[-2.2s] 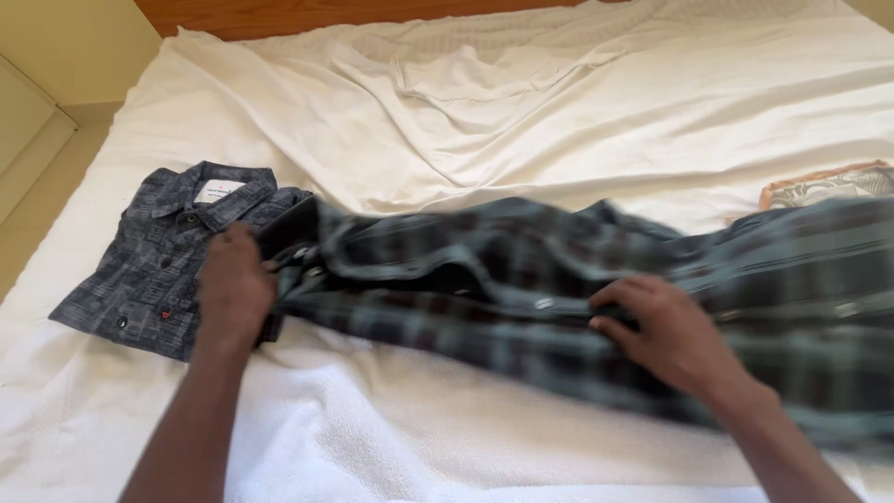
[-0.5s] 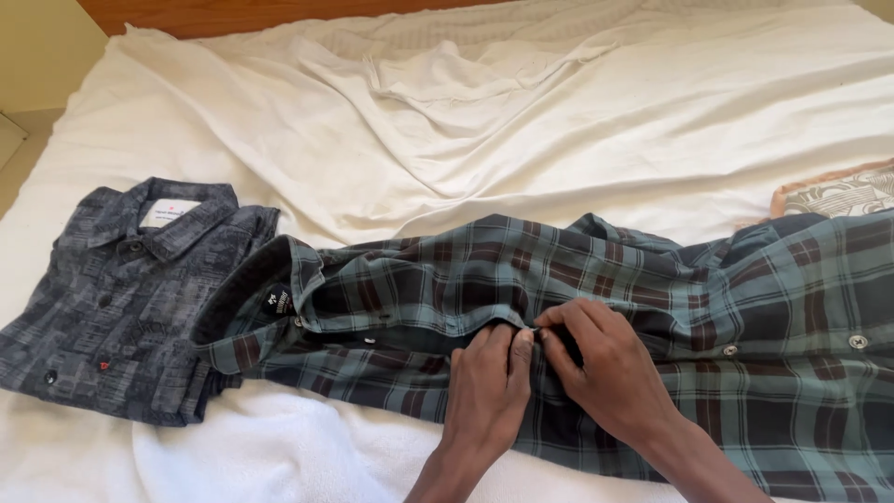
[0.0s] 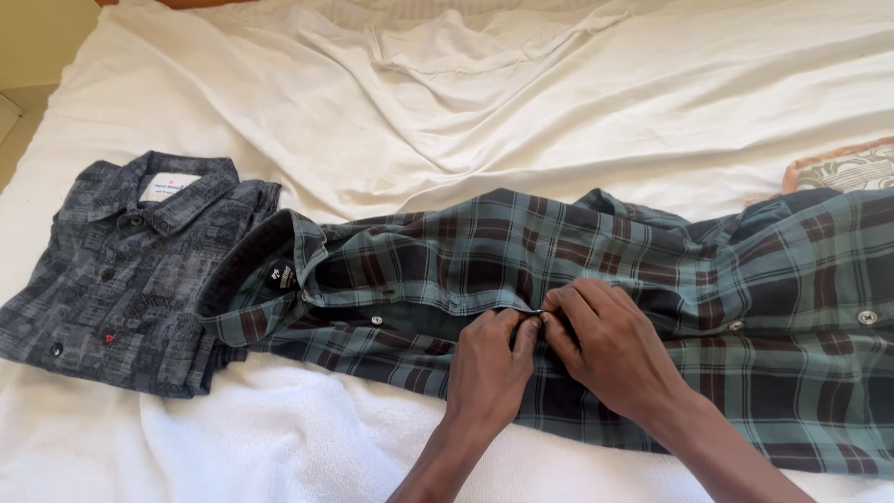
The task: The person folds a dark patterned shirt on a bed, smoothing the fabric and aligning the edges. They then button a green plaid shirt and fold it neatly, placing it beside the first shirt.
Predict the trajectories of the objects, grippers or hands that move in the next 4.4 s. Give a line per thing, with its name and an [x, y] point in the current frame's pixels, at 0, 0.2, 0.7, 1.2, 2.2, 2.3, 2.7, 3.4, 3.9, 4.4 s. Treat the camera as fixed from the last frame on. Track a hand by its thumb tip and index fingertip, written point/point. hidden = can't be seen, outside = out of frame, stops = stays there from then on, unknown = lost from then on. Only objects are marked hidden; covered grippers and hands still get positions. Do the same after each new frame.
green plaid shirt: [573, 300] [569, 301] [573, 305] [570, 303] [584, 306] stops
left hand: [534, 323]/[528, 326] [534, 327]/[527, 327] [531, 325]/[526, 323] [537, 332]/[527, 329] [607, 347]/[597, 291] [610, 345]/[601, 301] [631, 338]/[627, 335] [630, 351]/[626, 343] [640, 357]/[634, 347] [623, 380]/[612, 357]
right hand: [550, 322]/[555, 303] [548, 328]/[558, 318] [551, 329]/[541, 310] [550, 322]/[549, 311] [637, 355]/[648, 331] [642, 352]/[649, 334] [650, 335]/[658, 320] [648, 340]/[648, 340] [662, 330]/[658, 328] [734, 375]/[737, 338]

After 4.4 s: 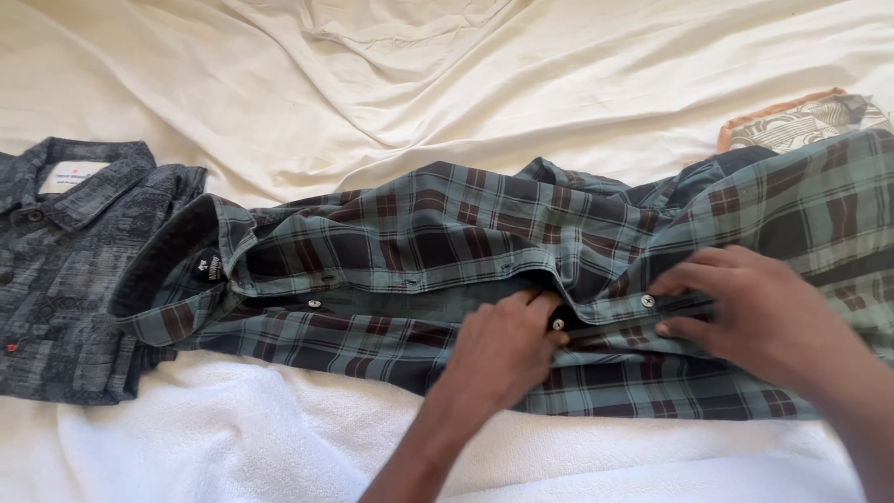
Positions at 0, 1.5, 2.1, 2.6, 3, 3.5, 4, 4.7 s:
left hand: [562, 338]/[553, 318] [570, 285]/[551, 289] [568, 297]/[565, 303] [562, 295]/[567, 301] [565, 297]/[568, 299] [564, 336]/[574, 303] [624, 374]/[611, 303] [657, 329]/[638, 319]
right hand: [664, 324]/[667, 288] [584, 292]/[593, 275] [586, 295]/[600, 287] [576, 293]/[586, 283] [581, 299]/[585, 280] [605, 281]/[605, 269] [678, 341]/[685, 293] [661, 324]/[672, 301]

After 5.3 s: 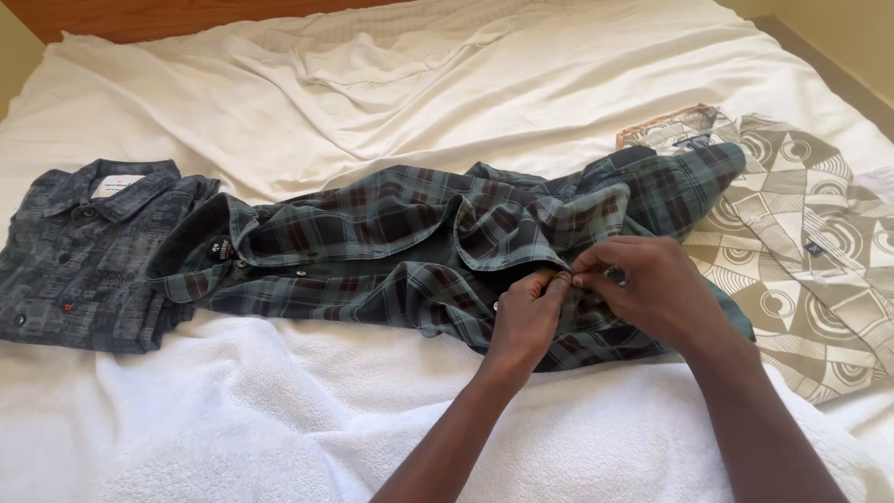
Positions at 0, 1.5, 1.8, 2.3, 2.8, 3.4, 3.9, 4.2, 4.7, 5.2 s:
green plaid shirt: [468, 258] [462, 257] [465, 255] [504, 235] [488, 237] [468, 244] [470, 254] stops
left hand: [564, 274]/[571, 293] [582, 324]/[578, 299] [424, 272]/[436, 259] [280, 278]/[230, 234] [318, 266]/[281, 233] [296, 261]/[308, 260] [334, 258]/[334, 259] [345, 270]/[343, 268] [337, 273]/[337, 276] [330, 296]/[335, 275]
right hand: [578, 283]/[579, 266] [597, 289]/[600, 284] [564, 316]/[576, 271] [709, 232]/[692, 214] unknown

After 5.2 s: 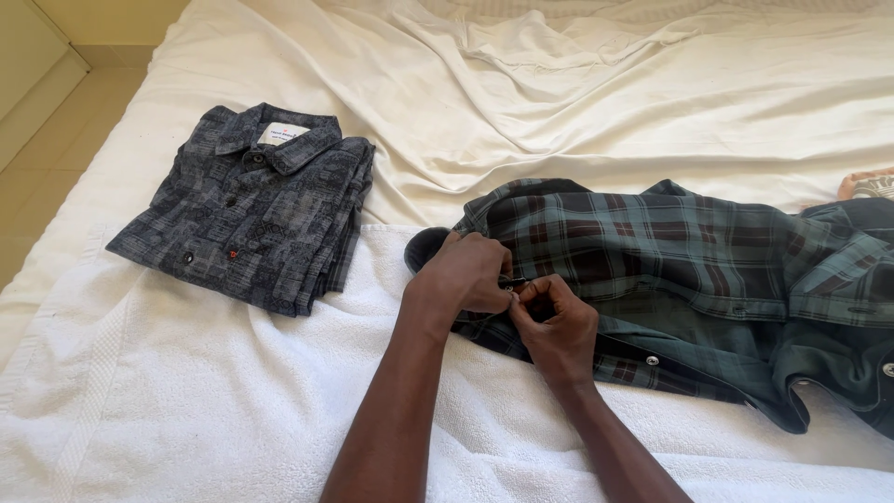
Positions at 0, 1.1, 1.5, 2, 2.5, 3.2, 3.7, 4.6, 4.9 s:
left hand: [498, 304]/[501, 282] [512, 291]/[503, 278] [514, 286]/[511, 278] [487, 287]/[499, 245] [486, 289]/[499, 279] [488, 274]/[500, 276] [500, 279]/[499, 280] [499, 297]/[490, 287] [477, 297]/[463, 294]
right hand: [512, 298]/[523, 299] [519, 292]/[526, 293] [521, 287]/[529, 266] [509, 292]/[506, 270] [507, 284]/[515, 276] [502, 300]/[505, 283] [509, 287]/[511, 278] [517, 313]/[523, 290] [575, 343]/[587, 319]

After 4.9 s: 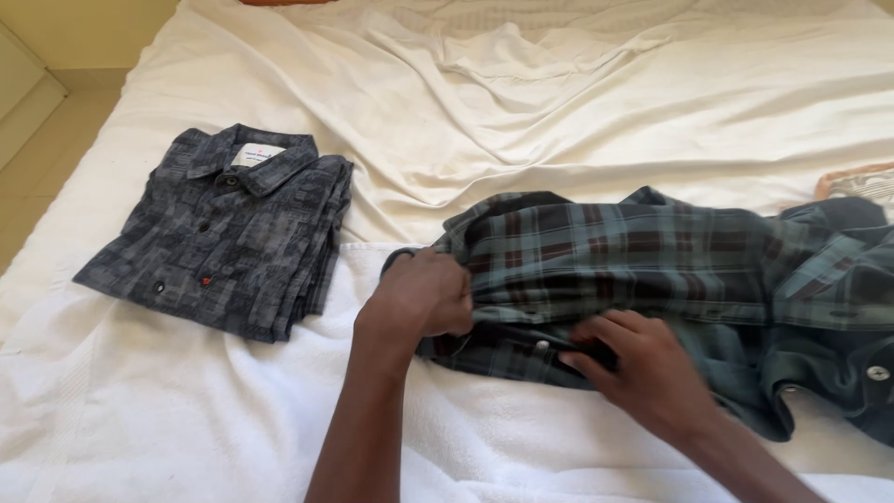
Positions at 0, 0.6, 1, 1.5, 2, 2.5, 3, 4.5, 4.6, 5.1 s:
green plaid shirt: [657, 307] [655, 309] [656, 306] [664, 309] [665, 311] [665, 310] [663, 306] [697, 316] [693, 317] [684, 316]
left hand: [462, 314]/[448, 311] [509, 333]/[526, 308] [507, 328]/[523, 297] [540, 308]/[524, 312] [545, 319]/[541, 319] [533, 342]/[539, 312] [531, 316]/[543, 304] [526, 306]/[533, 282] [564, 326]/[575, 310] [571, 332]/[576, 321]
right hand: [562, 358]/[574, 333] [546, 361]/[541, 336] [542, 353]/[540, 330] [547, 347]/[551, 333] [550, 346]/[558, 336] [554, 341]/[559, 321] [547, 340]/[545, 325] [599, 362]/[605, 350] [585, 375]/[591, 359] [594, 366]/[605, 359]

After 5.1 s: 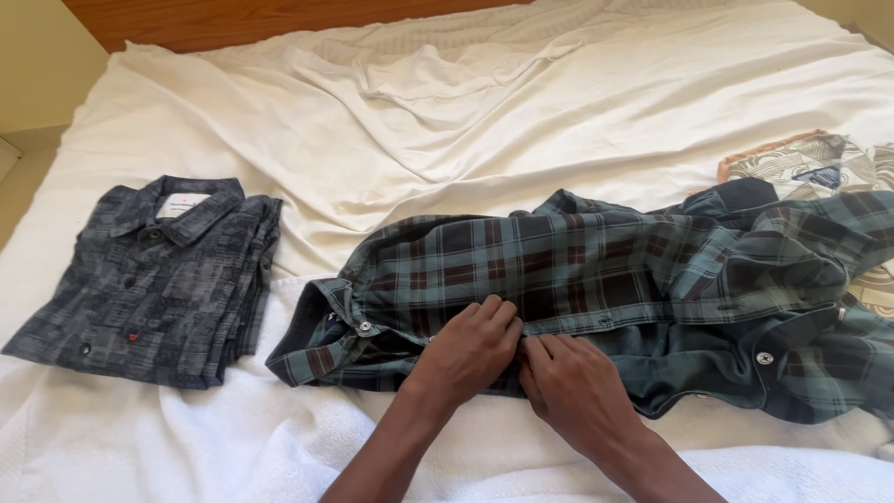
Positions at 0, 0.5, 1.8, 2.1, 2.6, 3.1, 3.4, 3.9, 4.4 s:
green plaid shirt: [601, 307] [611, 308] [596, 305] [594, 308] [597, 306] [566, 301] [568, 310] stops
left hand: [501, 338]/[506, 326] [516, 328]/[513, 329] [505, 349]/[513, 324] [508, 347]/[511, 334] [340, 299]/[264, 293] [349, 282]/[317, 253] [530, 360]/[530, 324] [530, 342]/[534, 331] [539, 325]/[529, 332]
right hand: [526, 368]/[536, 360] [531, 353]/[533, 347] [531, 351]/[524, 333] [530, 353]/[524, 333] [544, 366]/[547, 333] [556, 370]/[556, 345] [580, 369]/[575, 355] [565, 358]/[557, 335] [551, 367]/[548, 352]

